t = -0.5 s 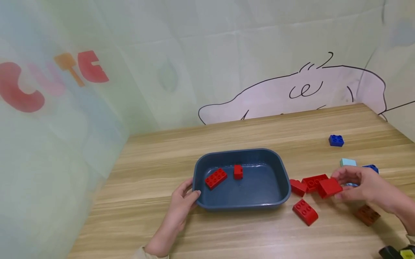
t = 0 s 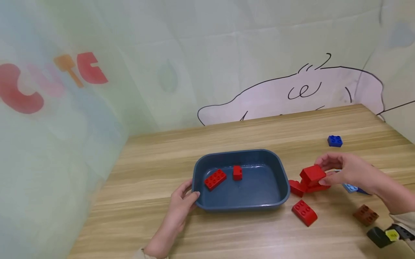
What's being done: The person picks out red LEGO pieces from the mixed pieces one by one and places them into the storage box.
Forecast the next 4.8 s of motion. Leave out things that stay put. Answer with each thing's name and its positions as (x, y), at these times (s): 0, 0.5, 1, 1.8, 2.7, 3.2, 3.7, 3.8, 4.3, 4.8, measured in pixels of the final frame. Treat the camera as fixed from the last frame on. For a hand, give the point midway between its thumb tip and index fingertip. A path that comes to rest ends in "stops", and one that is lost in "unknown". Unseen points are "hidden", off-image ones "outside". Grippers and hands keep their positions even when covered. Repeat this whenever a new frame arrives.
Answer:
red square LEGO brick: (313, 175) (298, 167) (287, 163) (264, 165) (253, 182) (250, 188) stops
right hand: (308, 172) (293, 165) (282, 162) (259, 164) (247, 180) (245, 185) (244, 186) (245, 186) (247, 179) (248, 174)

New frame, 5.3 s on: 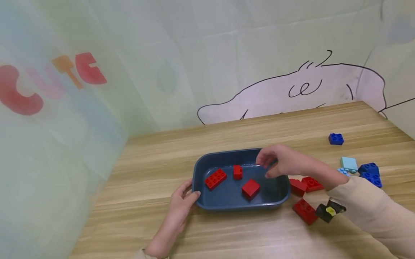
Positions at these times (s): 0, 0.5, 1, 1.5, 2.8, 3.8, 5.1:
red curved six-stud LEGO brick: (305, 212) (305, 212) (305, 212) (305, 212) (305, 212) (304, 210) (309, 201)
right hand: (253, 170) (262, 171) (274, 172) (285, 175) (302, 202) (295, 206) (298, 200)

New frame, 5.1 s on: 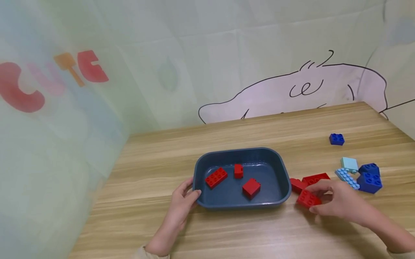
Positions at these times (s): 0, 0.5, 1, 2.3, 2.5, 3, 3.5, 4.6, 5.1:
red curved six-stud LEGO brick: (309, 200) (310, 182) (292, 170) (268, 158) (266, 158) (261, 161) (256, 166) (253, 171) (253, 171)
right hand: (298, 200) (298, 182) (280, 169) (258, 158) (256, 158) (251, 162) (247, 166) (244, 170) (245, 170)

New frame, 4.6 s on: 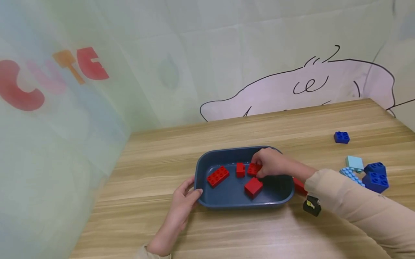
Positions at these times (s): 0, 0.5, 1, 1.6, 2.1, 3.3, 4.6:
right hand: (246, 169) (247, 169) (246, 168) (249, 161) (257, 156) (287, 155) (310, 173)

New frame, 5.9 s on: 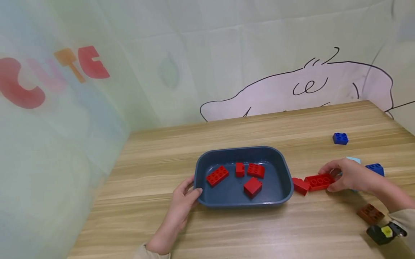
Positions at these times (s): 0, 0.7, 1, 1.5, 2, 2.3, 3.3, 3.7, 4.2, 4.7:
long red hollow LEGO brick: (320, 182) (321, 181) (321, 177) (320, 173) (314, 167) (308, 162) (284, 161) (274, 163) (261, 165) (256, 167)
right hand: (313, 182) (314, 180) (314, 177) (313, 172) (308, 166) (302, 161) (278, 160) (268, 162) (256, 164) (250, 165)

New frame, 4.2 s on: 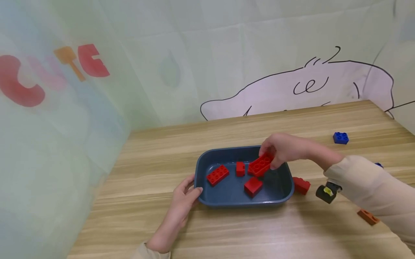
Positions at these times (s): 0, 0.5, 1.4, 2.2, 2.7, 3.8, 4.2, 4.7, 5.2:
long red hollow LEGO brick: (261, 165) (256, 166) (238, 174) (231, 177) (228, 179) (228, 185) stops
right hand: (257, 163) (250, 165) (233, 171) (226, 175) (223, 176) (222, 181) stops

